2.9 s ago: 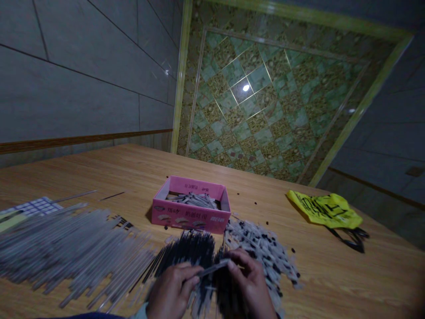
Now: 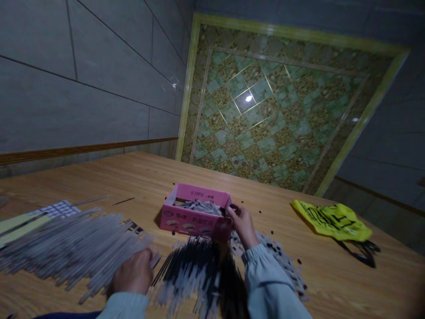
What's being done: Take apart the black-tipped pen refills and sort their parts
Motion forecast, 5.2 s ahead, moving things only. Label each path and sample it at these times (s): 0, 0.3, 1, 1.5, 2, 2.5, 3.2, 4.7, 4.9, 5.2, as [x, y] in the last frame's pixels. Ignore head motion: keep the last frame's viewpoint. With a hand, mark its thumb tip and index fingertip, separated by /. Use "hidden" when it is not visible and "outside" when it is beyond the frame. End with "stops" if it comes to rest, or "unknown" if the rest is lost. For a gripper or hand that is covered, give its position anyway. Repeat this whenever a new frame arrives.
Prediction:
translucent pen barrel: hidden [155, 261] [162, 244] [176, 254] [180, 253] [187, 260] [204, 273] [201, 265] [202, 263] [205, 269]
thin black pen refill: hidden hidden hidden hidden hidden [231, 261] [247, 260] hidden hidden hidden
left hand: [143, 263]/[151, 261] [147, 265]/[152, 263] [169, 244]/[170, 239] [176, 248]/[175, 246] [184, 253]/[181, 246] [193, 261]/[191, 257] [194, 279]/[211, 270] [200, 271]/[205, 262] [199, 271]/[205, 263] [200, 275]/[209, 269]
right hand: [228, 206]/[227, 206] [258, 268]/[255, 268] [246, 265]/[248, 271] [243, 290]/[241, 289] [237, 286]/[232, 282] [231, 262]/[231, 261] [255, 259]/[257, 253] outside/[225, 306] [230, 318]/[228, 314] [227, 273]/[228, 279]

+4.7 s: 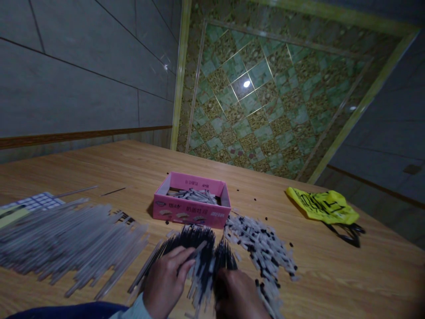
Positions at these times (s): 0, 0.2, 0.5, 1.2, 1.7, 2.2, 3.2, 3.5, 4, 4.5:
translucent pen barrel: [194, 253] [195, 252] [199, 257] [202, 265] [202, 267] stops
left hand: [193, 260]/[199, 251] [192, 259]/[198, 251] [194, 263]/[203, 257] [191, 272]/[205, 270] [192, 274]/[204, 272] [190, 276]/[203, 274] [189, 273]/[201, 276] stops
right hand: [227, 302]/[219, 289] [224, 300]/[222, 296] [221, 260]/[222, 265] [224, 259]/[222, 255] [220, 261]/[218, 258] [220, 263]/[215, 262] [219, 265]/[219, 275] [217, 265]/[218, 271] [218, 262]/[220, 274] [217, 265]/[219, 275]

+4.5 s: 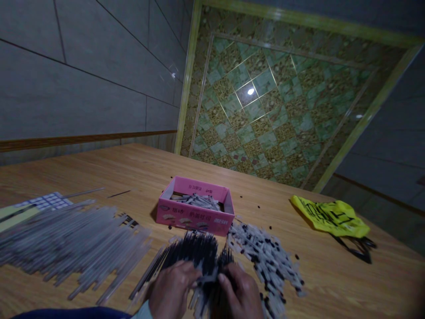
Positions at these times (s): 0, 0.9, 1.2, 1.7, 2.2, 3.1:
translucent pen barrel: [203, 279] [198, 263] [199, 261] [183, 251] [185, 258] [188, 268]
left hand: [192, 284]/[202, 288] [193, 268]/[201, 261] [192, 267]/[202, 262] [190, 256]/[191, 250] [189, 255]/[183, 252] [200, 267]/[188, 268]
right hand: [221, 275]/[222, 286] [226, 283]/[219, 273] [219, 286]/[214, 271] [222, 268]/[219, 259] [213, 278]/[213, 271] [211, 283]/[216, 286]

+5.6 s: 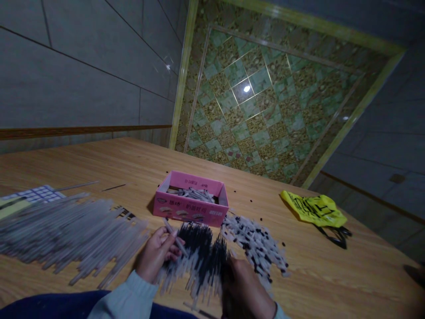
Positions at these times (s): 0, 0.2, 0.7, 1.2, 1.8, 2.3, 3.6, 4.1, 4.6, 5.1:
translucent pen barrel: [175, 237] [175, 237] [176, 238] [176, 237] [177, 238] [176, 237] [180, 245] [188, 247] [169, 235] [177, 244]
left hand: [180, 232]/[176, 235] [180, 231]/[176, 234] [180, 232]/[176, 235] [181, 232]/[177, 236] [180, 232]/[176, 236] [181, 232]/[176, 235] [183, 240]/[184, 240] [192, 247]/[191, 246] [167, 243]/[171, 230] [175, 251]/[177, 241]
right hand: [231, 282]/[220, 272] [228, 273]/[219, 262] [225, 305]/[217, 309] [222, 262]/[215, 260] [218, 317]/outside [226, 299]/[217, 304] [209, 250]/[209, 247] [208, 247]/[206, 250] [236, 236]/[235, 232] [226, 253]/[219, 252]

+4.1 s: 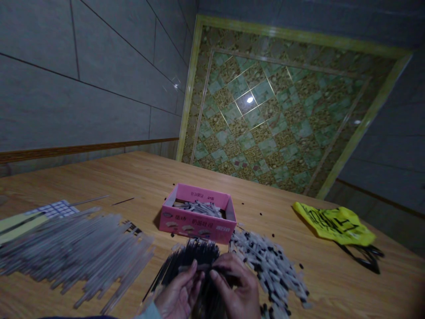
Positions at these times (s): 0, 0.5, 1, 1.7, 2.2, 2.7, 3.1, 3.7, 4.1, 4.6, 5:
translucent pen barrel: [195, 268] [175, 253] [184, 263] [188, 268] stops
thin black pen refill: hidden hidden [231, 272] [222, 261] [216, 275] [217, 277] [216, 278] [215, 279] stops
left hand: [199, 267]/[198, 267] [173, 263]/[177, 247] [181, 271]/[183, 260] [189, 272]/[187, 265] [195, 266]/[189, 267] [197, 266]/[189, 268] [197, 267]/[189, 267] [201, 269]/[191, 270] stops
right hand: [215, 270]/[213, 273] [246, 257]/[244, 252] [235, 276]/[228, 275] [222, 266]/[220, 266] [213, 280]/[215, 275] [215, 281]/[214, 281] [217, 282]/[214, 279] [217, 274]/[216, 293] [216, 277]/[216, 293] [215, 279]/[215, 293] [215, 276]/[215, 304]

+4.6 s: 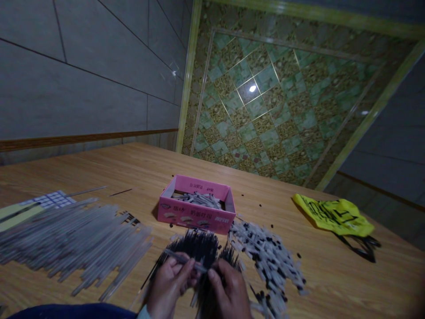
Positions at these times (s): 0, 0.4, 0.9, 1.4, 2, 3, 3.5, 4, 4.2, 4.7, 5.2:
translucent pen barrel: [186, 261] [186, 261] [186, 260] [183, 258] [192, 262] [212, 286] [215, 293] [211, 266] [222, 242] [211, 202] hidden
left hand: [196, 259]/[189, 262] [196, 260]/[189, 261] [196, 259]/[189, 261] [192, 256]/[186, 258] [195, 257]/[199, 263] [210, 285]/[211, 307] [217, 306]/outside [189, 260]/[193, 267] [153, 252]/[159, 244] [143, 258]/[149, 256] [143, 258]/[152, 254]
right hand: [212, 270]/[212, 283] [212, 267]/[212, 293] [219, 261]/[214, 291] [233, 307]/[220, 307] [225, 273]/[222, 257] [229, 263]/[230, 266] [225, 271]/[231, 280] [234, 254]/[237, 265] [242, 249]/[243, 251] [229, 200]/[228, 203] [235, 260]/[233, 259]

